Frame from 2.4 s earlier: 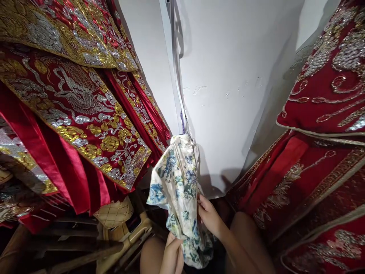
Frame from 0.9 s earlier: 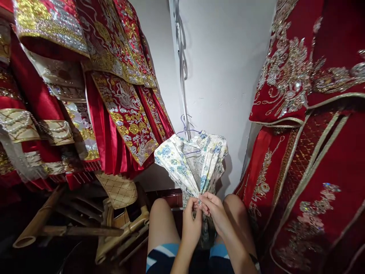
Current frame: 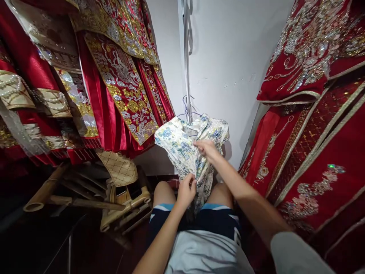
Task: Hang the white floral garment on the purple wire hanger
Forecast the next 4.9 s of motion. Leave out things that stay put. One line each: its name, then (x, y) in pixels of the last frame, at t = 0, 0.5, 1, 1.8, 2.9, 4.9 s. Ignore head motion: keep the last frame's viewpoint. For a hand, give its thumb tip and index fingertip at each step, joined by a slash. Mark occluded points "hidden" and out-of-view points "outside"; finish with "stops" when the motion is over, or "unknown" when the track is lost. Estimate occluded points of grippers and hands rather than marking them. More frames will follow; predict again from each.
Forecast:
white floral garment: (192, 152) (190, 159) (191, 159) (187, 156) (191, 186) (188, 167)
purple wire hanger: (189, 119) (187, 113) (189, 112) (183, 124) (187, 127) (187, 124)
left hand: (196, 182)/(196, 184) (191, 153)/(193, 151) (187, 118)/(186, 121) (158, 132)/(158, 134) (190, 173)/(186, 175) (166, 122)/(166, 127)
right hand: (191, 143)/(199, 146) (193, 117)/(198, 117) (188, 120)/(195, 123) (196, 150)/(199, 151) (191, 161)/(191, 159) (207, 131)/(209, 130)

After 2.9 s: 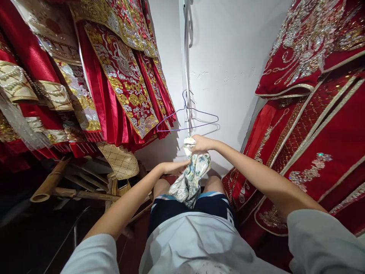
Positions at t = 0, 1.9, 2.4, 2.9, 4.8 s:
white floral garment: (191, 175) (188, 159) (193, 151) (192, 147) (174, 135)
purple wire hanger: (187, 119) (187, 116) (188, 112) (189, 112) (187, 106)
left hand: (190, 163)/(187, 165) (167, 115)/(166, 120) (172, 112)/(171, 117) (164, 121)/(165, 125) unknown
right hand: (192, 152)/(191, 150) (206, 124)/(209, 123) unknown

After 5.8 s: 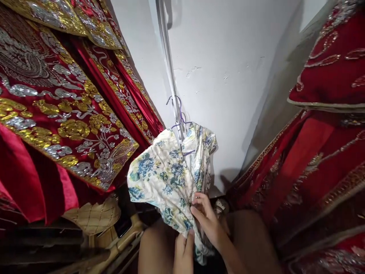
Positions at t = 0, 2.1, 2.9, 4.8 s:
white floral garment: (176, 181) (185, 186) (189, 176) (228, 259)
purple wire hanger: (181, 135) (181, 149) stops
left hand: (193, 231)/(192, 230) (203, 238)/(192, 222) (204, 215)/(207, 220) (235, 230)/(237, 234)
right hand: (193, 204)/(195, 195) (201, 223)/(202, 232) (188, 137)/(190, 143) unknown

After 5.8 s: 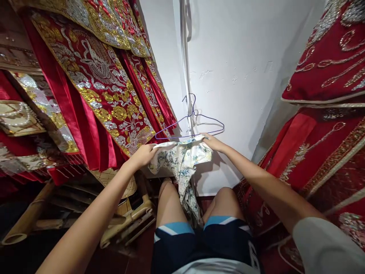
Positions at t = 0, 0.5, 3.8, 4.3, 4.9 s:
white floral garment: (184, 166) (184, 162) (185, 169) (184, 166) (192, 166)
left hand: (159, 148)/(156, 154) (158, 138)/(155, 144) (181, 184)/(182, 178) (194, 192)/(188, 179) (170, 183)/(165, 180)
right hand: (204, 140)/(199, 136) (202, 142)/(209, 146) (199, 184)/(199, 190) (201, 176)/(203, 185) (202, 182)/(207, 192)

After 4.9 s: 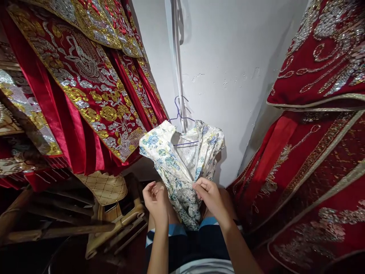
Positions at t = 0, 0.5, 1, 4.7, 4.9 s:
white floral garment: (184, 167) (180, 164) (180, 162) (194, 202) (195, 186)
left hand: (162, 185)/(157, 183) (190, 187)/(192, 186) (190, 188)/(191, 190) (169, 187)/(155, 195) (162, 188)/(160, 180)
right hand: (194, 183)/(199, 194) (190, 181)/(191, 190) (187, 146)/(188, 151) (215, 196)/(226, 196) (212, 157)/(202, 157)

